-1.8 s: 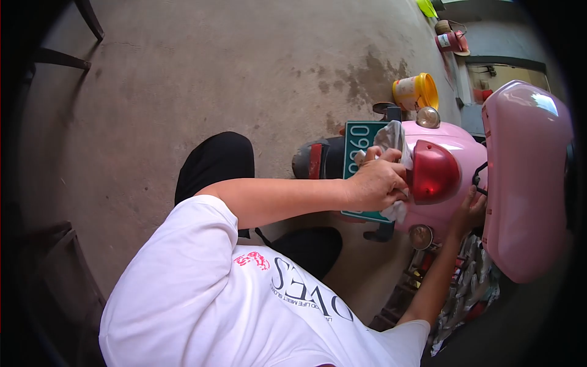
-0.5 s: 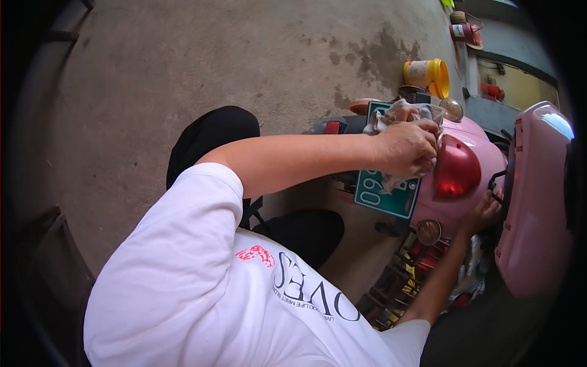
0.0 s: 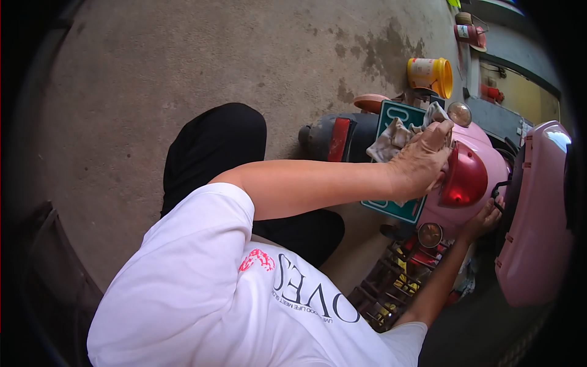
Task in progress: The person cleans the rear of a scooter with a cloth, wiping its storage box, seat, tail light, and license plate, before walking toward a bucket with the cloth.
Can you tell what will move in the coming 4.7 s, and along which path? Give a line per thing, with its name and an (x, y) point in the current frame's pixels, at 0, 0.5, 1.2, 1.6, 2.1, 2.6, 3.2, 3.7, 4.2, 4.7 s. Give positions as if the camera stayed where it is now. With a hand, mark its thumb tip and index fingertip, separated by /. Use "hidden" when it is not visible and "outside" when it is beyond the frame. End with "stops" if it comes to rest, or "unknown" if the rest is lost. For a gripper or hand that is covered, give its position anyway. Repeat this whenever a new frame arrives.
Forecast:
dirty white cloth: (404, 136) (398, 147) (387, 159) (390, 144) (396, 126) (390, 139) (402, 158) (403, 137) (385, 169) (428, 205)
left hand: (442, 175)/(454, 150) (439, 187)/(444, 174) (436, 201)/(440, 193) (438, 178)/(444, 170) (440, 162)/(445, 157) (432, 178)/(442, 174) (418, 209)/(434, 210) (435, 179)/(446, 175) (424, 204)/(432, 197) (447, 167)/(447, 169)

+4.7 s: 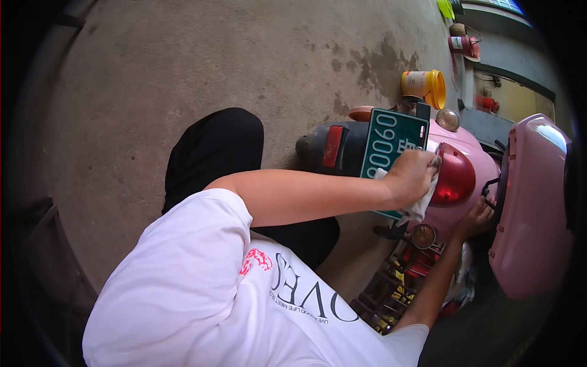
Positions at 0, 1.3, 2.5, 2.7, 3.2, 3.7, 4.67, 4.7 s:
dirty white cloth: (417, 202) (391, 194) (397, 221) (397, 203) (423, 145) (401, 230) hidden hidden
left hand: (434, 165)/(434, 167) (406, 232)/(416, 231) (416, 217)/(430, 219) (412, 195)/(428, 208) (426, 145)/(438, 149) (415, 226)/(421, 226) unknown
right hand: (483, 197)/(491, 196) (482, 199)/(494, 204) (474, 194)/(484, 193) (471, 195)/(482, 194) (475, 196)/(484, 194) (470, 196)/(478, 191) unknown

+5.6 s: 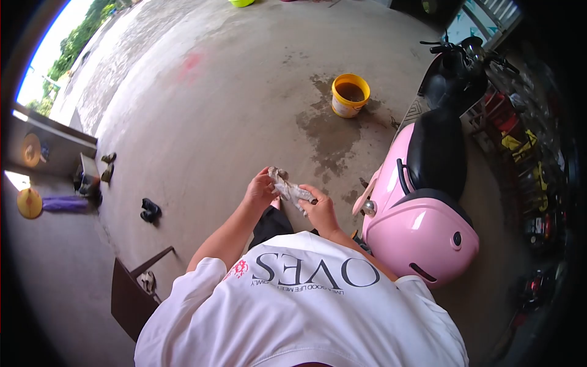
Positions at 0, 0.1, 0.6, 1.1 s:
dirty white cloth: (290, 190) (292, 164) (340, 101) (352, 70)
left hand: (270, 177)/(271, 166) (274, 151)/(276, 141) (323, 88)/(324, 83) (334, 61)/(333, 61)
right hand: (301, 201)/(301, 189) (305, 177)/(306, 166) (351, 109)/(356, 103) (365, 65)/(368, 70)

